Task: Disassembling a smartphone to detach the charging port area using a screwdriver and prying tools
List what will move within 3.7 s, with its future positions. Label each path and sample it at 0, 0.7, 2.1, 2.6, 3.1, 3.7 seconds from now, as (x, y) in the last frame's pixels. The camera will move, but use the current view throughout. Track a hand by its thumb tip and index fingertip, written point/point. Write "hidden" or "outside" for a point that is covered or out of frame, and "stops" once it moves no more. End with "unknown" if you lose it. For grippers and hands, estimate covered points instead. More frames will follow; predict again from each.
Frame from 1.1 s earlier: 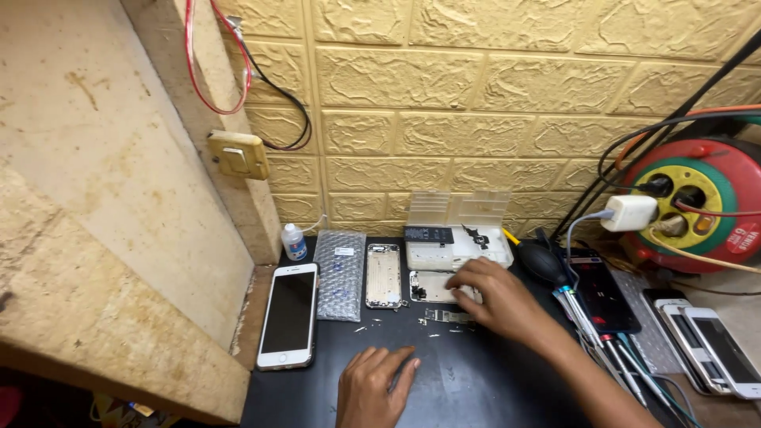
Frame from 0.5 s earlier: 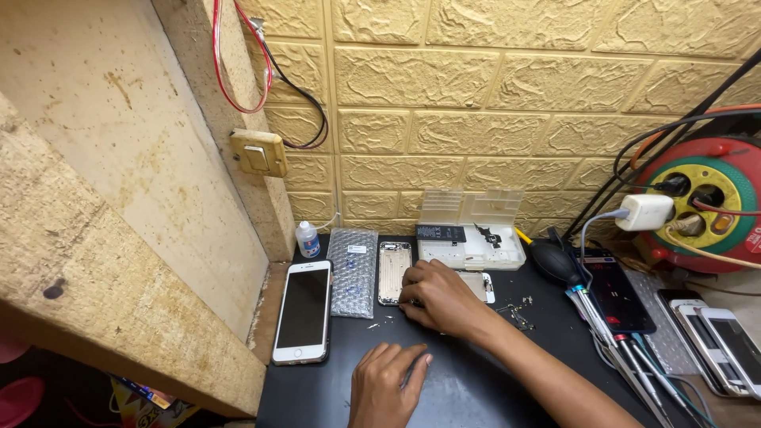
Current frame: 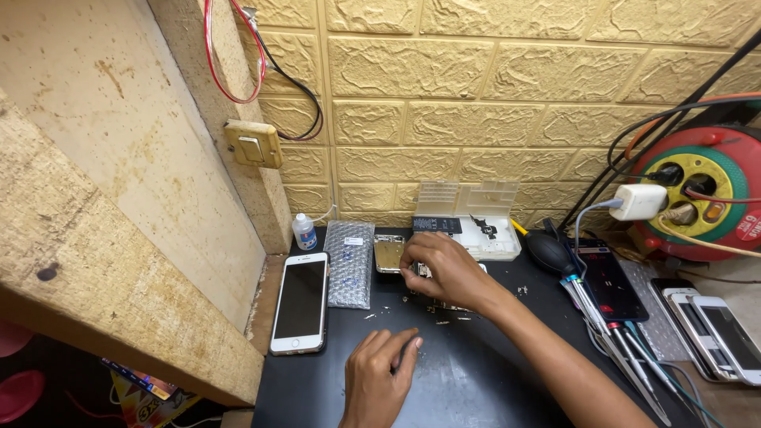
silver phone rear housing: (390, 254) (429, 318) (456, 362) (463, 381) (458, 367) (451, 367)
left hand: (418, 340)/(418, 331) (395, 326)/(427, 310) (433, 358)/(447, 343) (439, 358)/(455, 359) (446, 406)/(433, 339) (433, 395)/(420, 342)
right hand: (403, 271)/(406, 272) (466, 364)/(466, 353) (490, 398)/(492, 331) (482, 400)/(473, 341) (473, 400)/(474, 342) (468, 397)/(468, 341)

